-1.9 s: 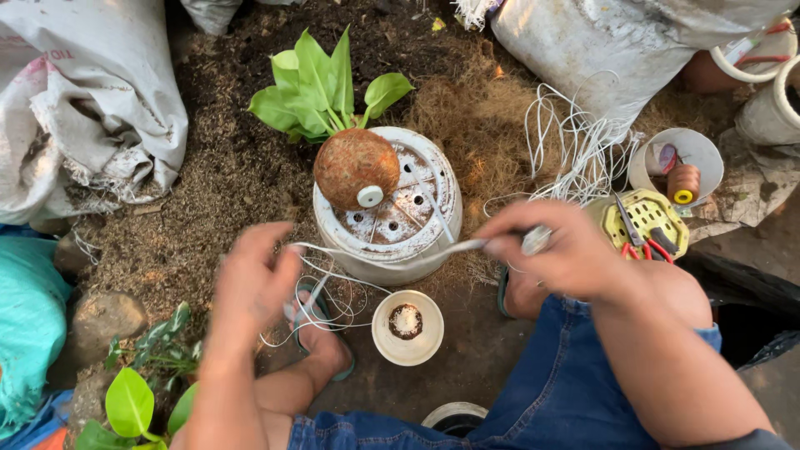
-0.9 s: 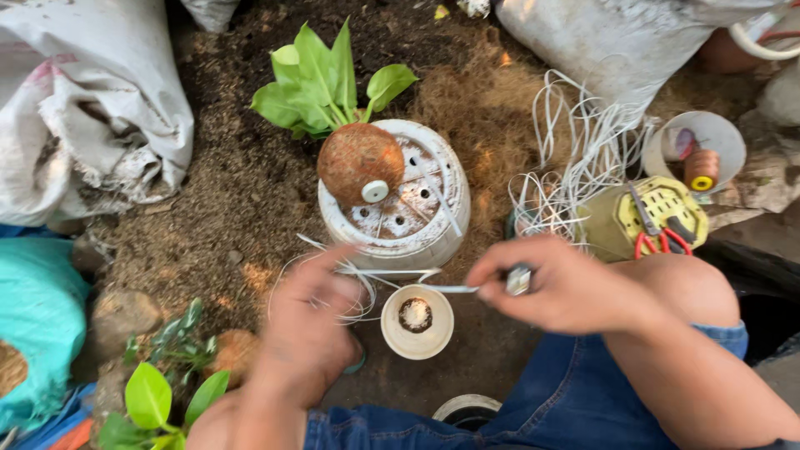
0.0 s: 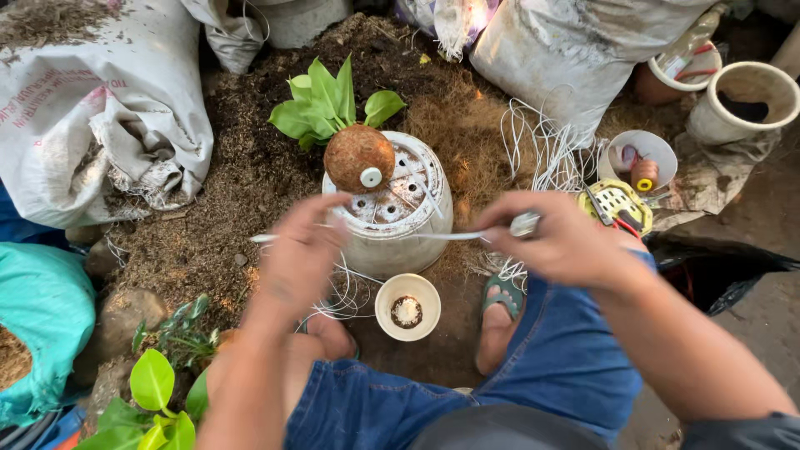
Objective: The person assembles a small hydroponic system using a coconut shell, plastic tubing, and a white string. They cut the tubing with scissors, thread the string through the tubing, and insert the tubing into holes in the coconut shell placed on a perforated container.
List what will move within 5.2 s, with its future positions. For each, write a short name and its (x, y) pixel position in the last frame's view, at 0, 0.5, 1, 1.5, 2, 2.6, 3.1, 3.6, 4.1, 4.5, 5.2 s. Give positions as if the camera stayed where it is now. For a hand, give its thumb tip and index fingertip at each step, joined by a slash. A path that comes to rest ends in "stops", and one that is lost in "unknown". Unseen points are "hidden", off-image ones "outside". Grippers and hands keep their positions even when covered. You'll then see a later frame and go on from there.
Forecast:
white cord: (362, 236) (344, 217) (314, 290) (282, 239) (382, 253) (290, 277) (312, 222) (274, 301) (280, 280) (295, 281) (329, 238)
blue lighter: (524, 224) (644, 185) (468, 262) (498, 247) (529, 232) (452, 217) (587, 172) (460, 225) (527, 197) (527, 203) (540, 201)
left hand: (340, 232)/(346, 207) (163, 249)/(168, 249) (419, 307)/(415, 276) (148, 241)/(146, 238) (343, 262)/(349, 265) (383, 254)/(378, 229) (166, 244)/(173, 251) (391, 263)/(389, 265) (230, 260)/(230, 257) (207, 279)/(209, 281) (417, 248)/(418, 250)
right hand: (486, 239)/(478, 229) (589, 203)/(581, 189) (436, 281)/(428, 273) (577, 232)/(573, 223) (487, 251)/(478, 241) (422, 236)/(416, 228) (537, 182)/(536, 178) (425, 247)/(416, 237) (490, 219)/(482, 209) (495, 223)/(487, 215) (511, 210)/(499, 198)

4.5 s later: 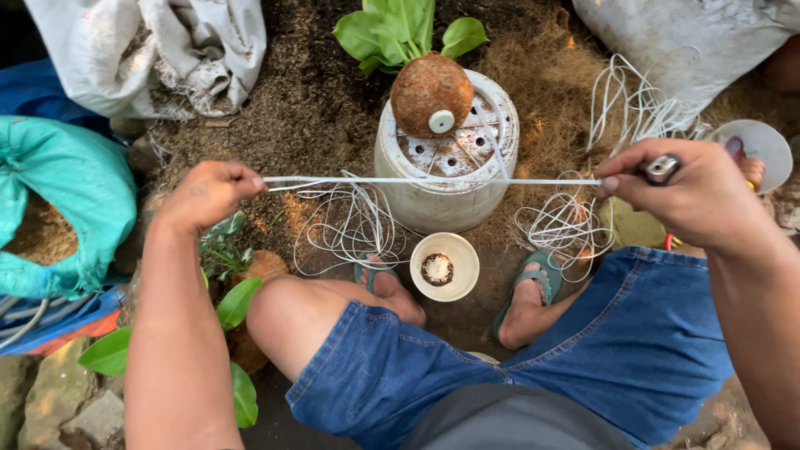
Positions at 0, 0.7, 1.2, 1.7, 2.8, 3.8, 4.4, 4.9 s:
white cord: (356, 206) (412, 164) (430, 203) (420, 205) (414, 167) (371, 205) (354, 210) (365, 213)
white cord: (562, 226) (562, 226) (562, 226) (578, 222) (661, 131) (549, 178) (560, 221) (546, 234)
blue lighter: (660, 167) (681, 167) (635, 259) (546, 248) (743, 129) (570, 225) (582, 279) (573, 281)
left hand: (260, 186)/(261, 189) (509, 196)/(506, 199) (412, 225)/(412, 220) (409, 235)/(411, 233) (466, 191)/(463, 190) (514, 169)/(528, 175) (559, 246)/(558, 253) (546, 226)/(543, 238)
right hand: (607, 185)/(598, 174) (637, 172)/(626, 155) (617, 250)/(614, 257) (546, 252)/(542, 236) (736, 97)/(755, 70) (535, 220)/(529, 216) (547, 271)/(541, 269) (550, 251)/(543, 258)

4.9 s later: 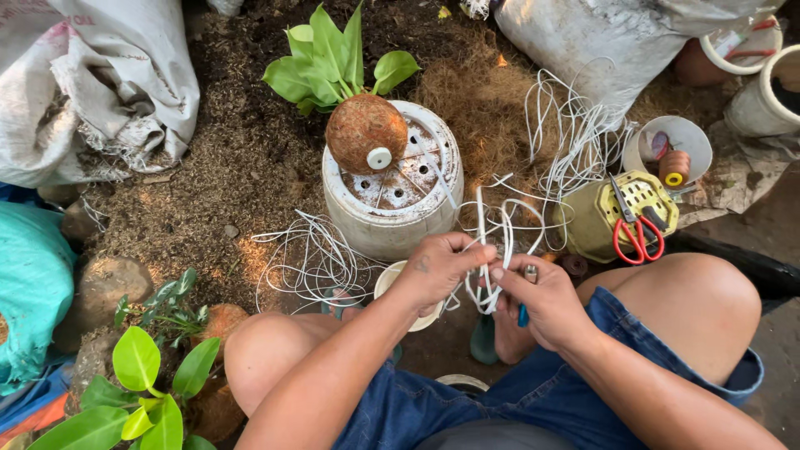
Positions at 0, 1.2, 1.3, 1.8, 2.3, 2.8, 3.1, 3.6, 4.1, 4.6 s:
white cord: (312, 260) (301, 270) (299, 268) (305, 257) (311, 252) (327, 248) (326, 246) (304, 252) stops
white cord: (498, 250) (514, 213) (511, 219) (502, 219) (480, 224) (503, 215) (488, 240) (483, 240) (476, 244) (466, 252)
blue lighter: (526, 295) (649, 220) (680, 198) (474, 265) (502, 233) (504, 256) (523, 220) (476, 176) (492, 196) (483, 231)
translucent glue stick: (444, 184) (444, 184) (444, 184) (444, 184) (444, 184) (444, 184) (444, 184) (444, 184) (454, 152) (405, 211)
left hand: (491, 246)/(491, 257) (407, 213)/(422, 214) (410, 210)/(424, 216) (430, 233)/(436, 227) (440, 235)/(434, 244) (460, 247)/(455, 258) (447, 248)/(441, 254) (428, 237)/(415, 245) (417, 212)/(411, 220) (424, 208)/(419, 218)
right hand: (500, 269)/(495, 276) (674, 165)/(648, 173) (691, 155)/(677, 173) (448, 264)/(450, 289) (471, 231)/(464, 223) (473, 232)/(475, 241) (512, 195)/(511, 187) (462, 186)/(477, 179) (468, 181)/(466, 176) (451, 206)/(449, 212)

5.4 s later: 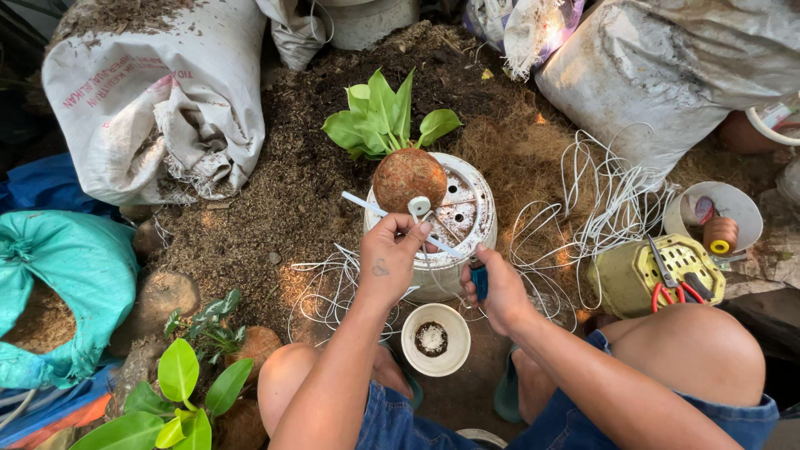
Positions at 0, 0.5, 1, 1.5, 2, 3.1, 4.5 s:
white cord: (540, 275) (542, 278) (539, 277) (540, 280) (540, 279) (541, 277) (528, 249)
translucent glue stick: (402, 225) (402, 220) (404, 221) (405, 221) (407, 219) (409, 218) (450, 270)
left hand: (428, 225)/(425, 231) (430, 226)/(427, 229) (432, 227)/(428, 231) (432, 227)/(429, 230) (434, 226)/(430, 229) (437, 227)/(433, 229) (472, 284)/(468, 287)
right hand: (483, 249)/(470, 277) (478, 253)/(463, 277) (477, 252)/(463, 277) (477, 253)/(463, 277) (475, 255)/(462, 278) (473, 254)/(460, 281) (469, 315)/(472, 311)

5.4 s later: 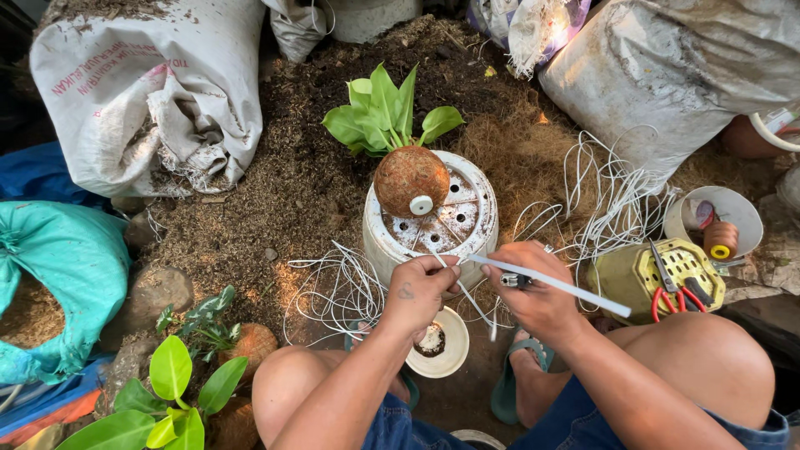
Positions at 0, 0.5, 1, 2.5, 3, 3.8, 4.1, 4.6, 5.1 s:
white cord: (500, 312) (502, 315) (494, 308) (495, 312) (496, 312) (526, 296) (519, 295) (506, 285) (505, 279)
blue lighter: (515, 281) (506, 285) (511, 277) (510, 279) (511, 280) (527, 228) (492, 237) (488, 231) (495, 201)
translucent glue stick: (550, 283) (537, 287) (544, 281) (539, 286) (542, 286) (547, 192) (530, 202) (503, 218) (478, 234)
left hand: (457, 269)/(460, 264) (458, 270)/(462, 266) (457, 271)/(461, 266) (457, 269)/(461, 264) (456, 270)/(461, 263) (441, 259)/(444, 251) (433, 274)/(436, 264) (424, 282)/(429, 272) (428, 279)/(433, 269)
right hand: (485, 272)/(493, 260) (480, 276)/(487, 264) (485, 269)/(492, 256) (484, 269)/(490, 256) (489, 267)/(490, 253) (512, 238)/(514, 231) (481, 257)/(492, 251) (481, 247)/(491, 245) (495, 202)/(500, 197)

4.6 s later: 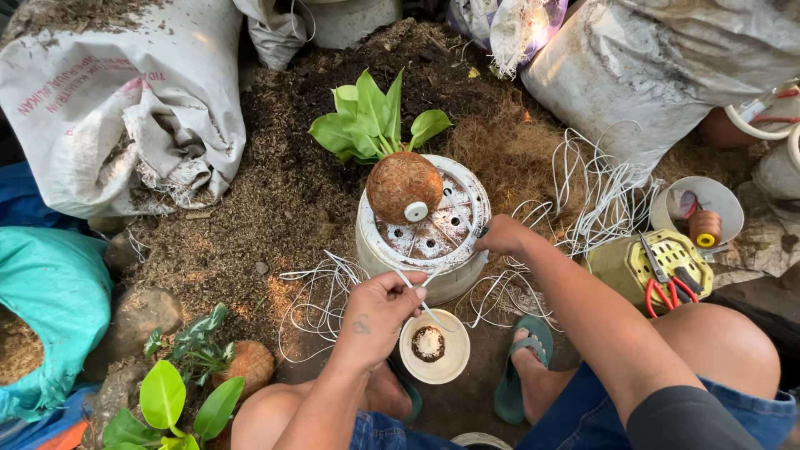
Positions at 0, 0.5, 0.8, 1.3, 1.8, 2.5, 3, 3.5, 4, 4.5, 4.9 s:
white cord: (324, 297) (324, 293) (325, 299) (337, 305) (336, 317) (348, 309) stops
white cord: (506, 290) (504, 284) (505, 295) (528, 289) (534, 292) (519, 296) (525, 286) stops
blue lighter: (482, 233) (487, 203) (478, 214) (484, 220) stops
translucent glue stick: (498, 222) (474, 239) stops
left hand: (423, 292)/(427, 281) (427, 288)/(431, 278) (425, 287)/(427, 272) (456, 302)/(453, 280) (450, 303)/(449, 297) (470, 332)/(470, 330) (475, 333)/(477, 329) stops
right hand: (476, 249)/(485, 247) (487, 203)/(492, 197) (493, 202)/(492, 203) (468, 322)/(464, 332) (523, 352)/(508, 348) (542, 311)/(538, 311) (502, 326)/(503, 330) stops

